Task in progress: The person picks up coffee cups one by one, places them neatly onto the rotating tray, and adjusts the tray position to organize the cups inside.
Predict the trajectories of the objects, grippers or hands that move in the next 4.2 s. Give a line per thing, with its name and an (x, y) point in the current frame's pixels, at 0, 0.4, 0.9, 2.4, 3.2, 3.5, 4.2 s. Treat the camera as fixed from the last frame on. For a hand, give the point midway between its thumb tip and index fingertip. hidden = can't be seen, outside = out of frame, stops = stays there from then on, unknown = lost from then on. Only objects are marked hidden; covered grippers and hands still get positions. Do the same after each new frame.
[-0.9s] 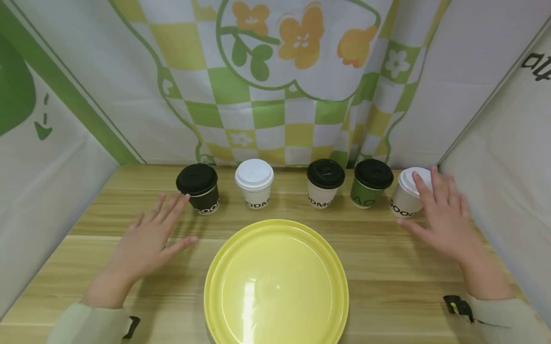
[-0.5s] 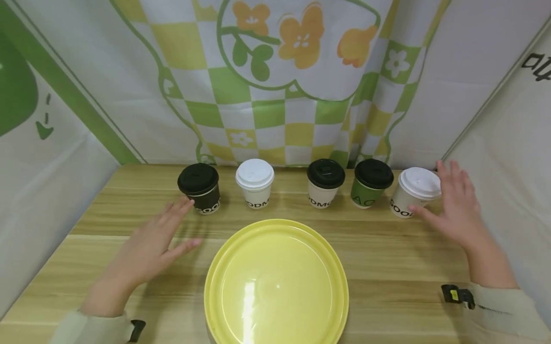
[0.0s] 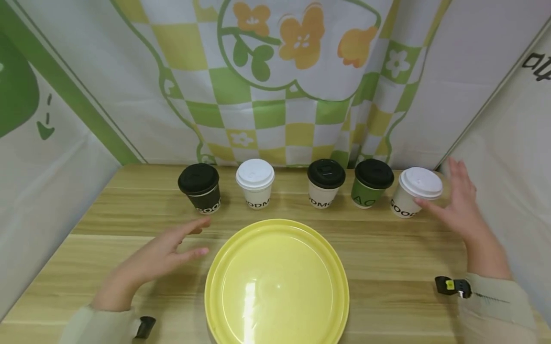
white paper cup with white lid: (415, 192) (415, 192) (415, 192) (416, 192) (422, 184) (426, 180) (429, 172)
left hand: (205, 231) (213, 242) (220, 252) (222, 255) stops
right hand: (423, 178) (423, 181) (417, 182) (412, 182) (418, 175) (421, 172) (426, 168)

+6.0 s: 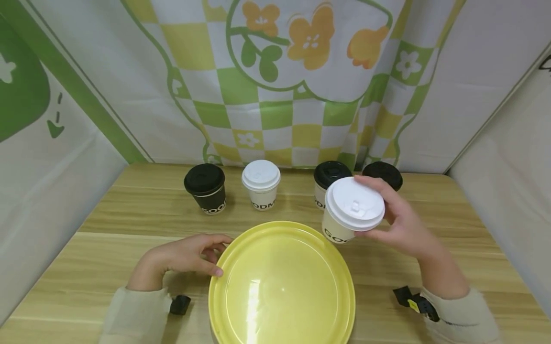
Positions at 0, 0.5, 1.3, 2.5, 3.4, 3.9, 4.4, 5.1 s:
white paper cup with white lid: (351, 209) (336, 227) (307, 268) (287, 315) stops
right hand: (347, 206) (331, 223) (300, 263) (283, 310) (283, 313) (300, 301) (312, 267) (338, 224)

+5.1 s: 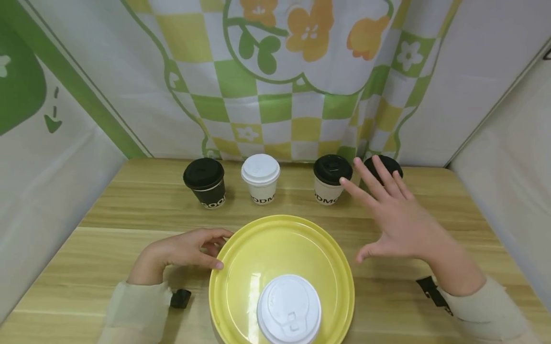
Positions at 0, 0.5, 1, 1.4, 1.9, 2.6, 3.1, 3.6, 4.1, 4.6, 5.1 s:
green paper cup with black lid: (381, 173) (381, 173) (381, 173) (381, 173) (381, 173) (377, 180) (380, 181) (386, 176) (395, 176) (402, 180) (392, 187)
left hand: (226, 250) (225, 251) (225, 251) (224, 251) (225, 251) (225, 251) (225, 250) (226, 250) (226, 250) (228, 244) (232, 238)
right hand: (337, 218) (361, 186) (371, 176) (382, 170) (381, 168) (374, 169) (376, 170) (381, 166) (387, 166) (391, 173) (387, 181)

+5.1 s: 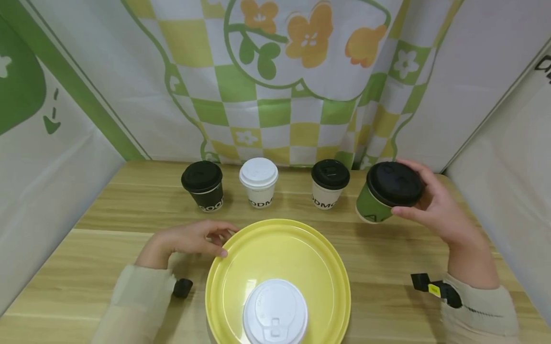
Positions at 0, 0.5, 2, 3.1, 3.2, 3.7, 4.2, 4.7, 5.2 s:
white paper cup with white lid: (275, 312) (275, 313) (264, 309) (255, 306) (255, 307) (254, 307) (253, 306) (250, 303) (247, 300)
green paper cup with black lid: (388, 191) (383, 193) (381, 201) (361, 216) (359, 218) (357, 230) (352, 241) (344, 253) (332, 268)
left hand: (229, 241) (218, 250) (221, 246) (227, 237) (227, 237) (212, 252) (214, 258) (216, 254) (220, 248)
right hand: (384, 186) (378, 187) (376, 195) (355, 210) (354, 213) (353, 226) (348, 237) (340, 248) (328, 264)

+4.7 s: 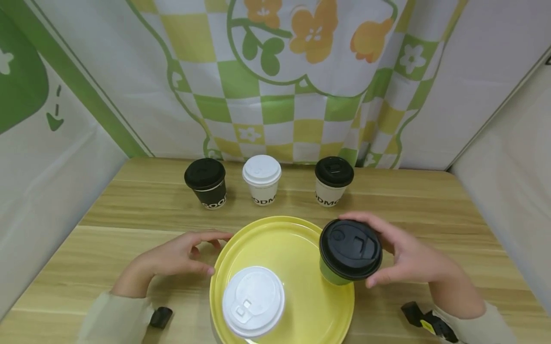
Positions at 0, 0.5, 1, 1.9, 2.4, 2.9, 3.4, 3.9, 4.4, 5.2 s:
green paper cup with black lid: (349, 251) (336, 267) (321, 294) (307, 320) stops
left hand: (220, 251) (223, 246) (225, 243) stops
right hand: (344, 247) (332, 263) (317, 290) (301, 320) (300, 317) (301, 313) (313, 294) (321, 256) (318, 227) (322, 194)

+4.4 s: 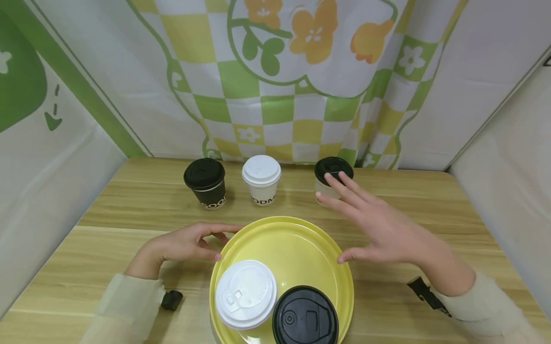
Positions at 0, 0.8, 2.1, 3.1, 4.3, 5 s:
cream paper cup with black lid: (331, 180) (331, 180) (331, 180) (330, 181) (342, 185) (347, 197)
right hand: (318, 227) (322, 195) (326, 173) (323, 174) (333, 179) (339, 192)

